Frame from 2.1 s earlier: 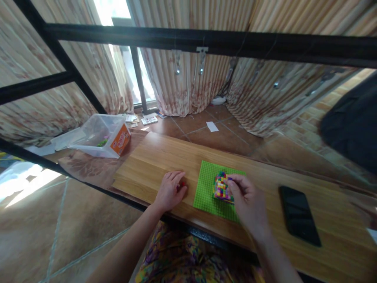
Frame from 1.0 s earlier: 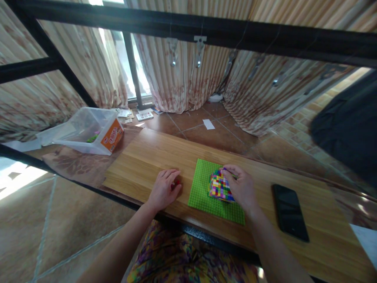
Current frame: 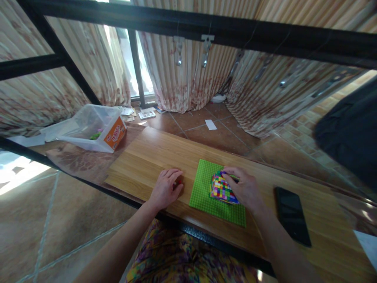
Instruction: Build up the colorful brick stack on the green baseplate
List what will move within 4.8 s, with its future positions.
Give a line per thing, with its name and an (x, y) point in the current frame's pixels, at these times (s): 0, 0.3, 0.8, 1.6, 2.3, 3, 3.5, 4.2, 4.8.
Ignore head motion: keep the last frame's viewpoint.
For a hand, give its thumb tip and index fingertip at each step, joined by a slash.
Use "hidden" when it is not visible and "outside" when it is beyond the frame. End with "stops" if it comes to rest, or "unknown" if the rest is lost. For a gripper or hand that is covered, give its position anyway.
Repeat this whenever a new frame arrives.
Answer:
small red brick: hidden hidden hidden hidden hidden (180, 182) (235, 180) (228, 174) (226, 177)
right hand: (225, 175)/(222, 173) (224, 175)/(221, 174) (232, 174)/(228, 173) (226, 175)/(224, 175) (220, 180)/(215, 177) (182, 183)/(178, 184) (236, 181)/(230, 178) (231, 175)/(223, 163) (230, 176)/(227, 162)

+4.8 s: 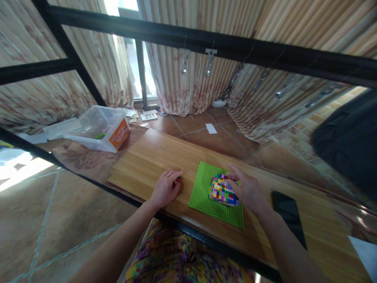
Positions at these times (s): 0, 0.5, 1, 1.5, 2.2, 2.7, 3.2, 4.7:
small dark purple brick: hidden hidden (182, 183) (182, 182) (238, 181) (232, 178) (234, 179) (230, 178)
right hand: (230, 178)/(227, 165) (186, 184)/(181, 180) (183, 184)/(181, 185) (183, 183)/(181, 186) (238, 179)/(236, 179) (234, 179)/(230, 180) (235, 180)/(231, 181) (231, 178)/(227, 180)

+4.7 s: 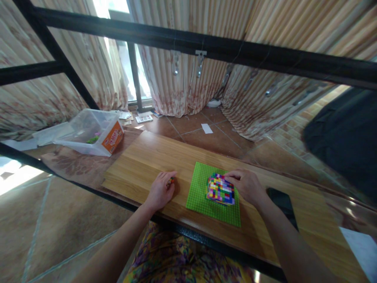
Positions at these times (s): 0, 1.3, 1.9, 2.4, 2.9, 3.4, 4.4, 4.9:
small green brick: hidden hidden hidden hidden hidden (173, 180) (178, 181) (235, 180)
right hand: (226, 177)/(223, 180) (229, 178)/(225, 178) (227, 178)/(224, 171) (227, 179)/(226, 168) (185, 191)/(178, 186) (175, 183)/(172, 182) (181, 183)/(177, 185) (237, 181)/(233, 180)

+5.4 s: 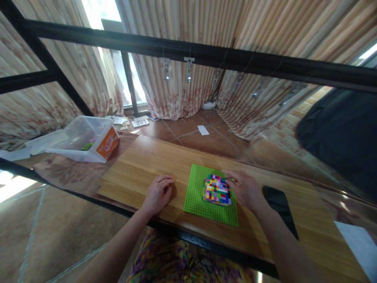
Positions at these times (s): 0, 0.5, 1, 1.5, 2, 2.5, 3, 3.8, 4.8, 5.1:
small orange brick: hidden hidden hidden hidden (170, 186) (198, 186) (232, 179) (227, 180) hidden hidden
left hand: (170, 187)/(175, 184) (170, 186)/(175, 183) (169, 187)/(175, 182) (163, 186)/(172, 176) (162, 187)/(171, 176) (167, 187)/(173, 179) (168, 185)/(173, 179) (168, 186)/(174, 180) (166, 192)/(173, 176) (166, 191)/(171, 174)
right hand: (228, 180)/(221, 173) (227, 180)/(218, 168) (230, 180)/(223, 166) (183, 193)/(177, 191) (171, 188)/(171, 190) (201, 191)/(196, 187) (234, 180)/(229, 180) (228, 181)/(223, 181) (175, 189)/(169, 187) (171, 187)/(166, 186)

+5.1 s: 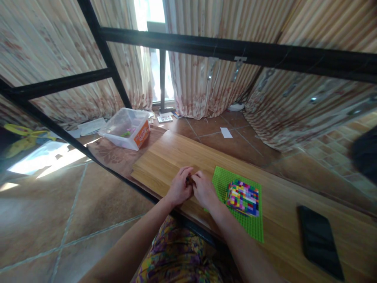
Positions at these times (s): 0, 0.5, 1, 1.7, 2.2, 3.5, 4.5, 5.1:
small yellow-orange brick: hidden hidden hidden (227, 184) (256, 188) (257, 190) hidden hidden
left hand: (188, 186)/(195, 171) (187, 186)/(196, 174) (194, 183)/(199, 183) (195, 181)/(197, 182) stops
right hand: (193, 182)/(188, 181) (195, 184)/(194, 185) (198, 182)/(193, 181) (232, 187)/(223, 184) (261, 190)/(252, 189) (257, 190)/(252, 187) (218, 186)/(211, 183) (196, 179)/(193, 181)

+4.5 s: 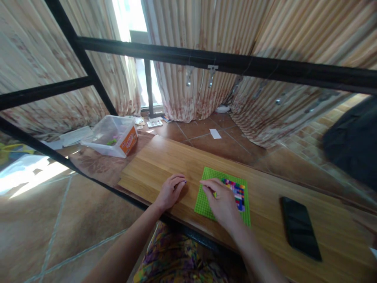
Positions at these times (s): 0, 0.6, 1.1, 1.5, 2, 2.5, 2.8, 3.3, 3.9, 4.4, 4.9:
small purple brick: (185, 182) (183, 182) (224, 183) (223, 182) (223, 182) (222, 182) (222, 181) (227, 178) hidden hidden hidden
small yellow brick: hidden hidden hidden hidden hidden hidden hidden hidden (182, 185) (184, 185) (216, 188)
left hand: (184, 182)/(188, 183) (183, 182)/(188, 184) (185, 183)/(188, 186) (186, 183)/(188, 186) (186, 184)/(188, 186) (186, 183)/(188, 186) (186, 184)/(188, 186) (186, 183)/(188, 186) (180, 179)/(186, 181) (177, 178)/(183, 176) (179, 179)/(183, 178)
right hand: (205, 187)/(199, 185) (185, 182)/(181, 184) (226, 182)/(224, 183) (224, 181)/(224, 183) (223, 181)/(223, 179) (223, 182)/(222, 180) (222, 181)/(221, 180) (228, 178)/(225, 177) (222, 176)/(219, 176) (185, 187)/(182, 186) (218, 190)/(216, 189)

